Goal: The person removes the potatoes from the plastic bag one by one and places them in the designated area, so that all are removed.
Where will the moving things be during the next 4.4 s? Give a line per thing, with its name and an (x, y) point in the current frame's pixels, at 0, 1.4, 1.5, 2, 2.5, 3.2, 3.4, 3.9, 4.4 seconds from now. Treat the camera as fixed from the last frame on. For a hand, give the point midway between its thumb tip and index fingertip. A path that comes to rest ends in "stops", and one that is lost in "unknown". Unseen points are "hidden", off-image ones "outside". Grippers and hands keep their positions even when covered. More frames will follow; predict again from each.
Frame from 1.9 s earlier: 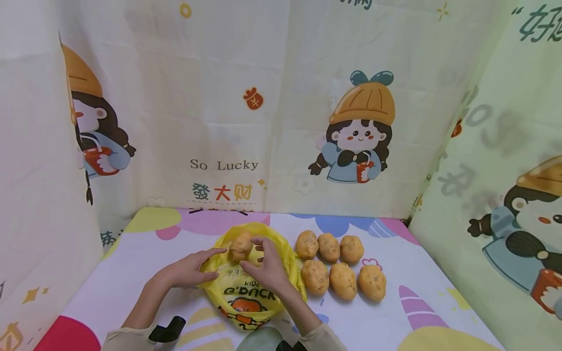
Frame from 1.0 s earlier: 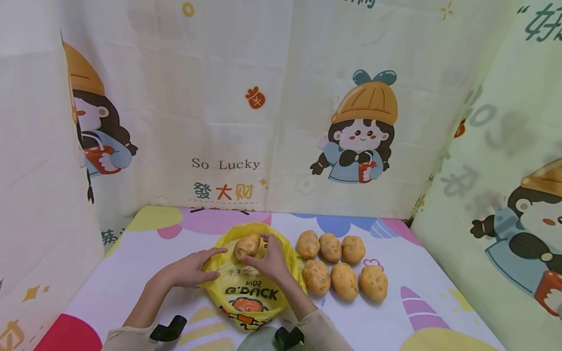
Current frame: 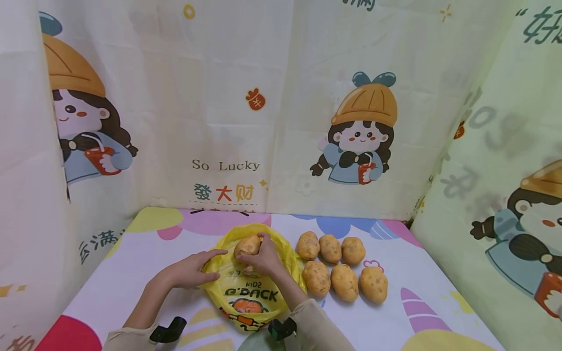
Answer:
yellow-brown potato: (249, 250) (259, 254) (260, 254) (265, 258) (272, 263) (288, 266) (294, 266) (304, 266) (319, 266)
right hand: (247, 247) (259, 254) (259, 255) (263, 259) (272, 264) (290, 267) (295, 268) (306, 267) (323, 267)

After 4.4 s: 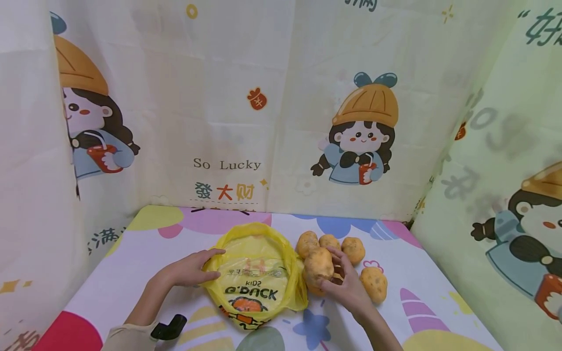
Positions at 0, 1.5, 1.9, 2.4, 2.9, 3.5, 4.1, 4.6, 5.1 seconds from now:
yellow-brown potato: (319, 266) (362, 266) (376, 267) (393, 270) (401, 273) (401, 281) stops
right hand: (323, 266) (368, 265) (382, 266) (400, 267) (409, 270) (408, 278) (405, 280) (407, 277) (407, 272)

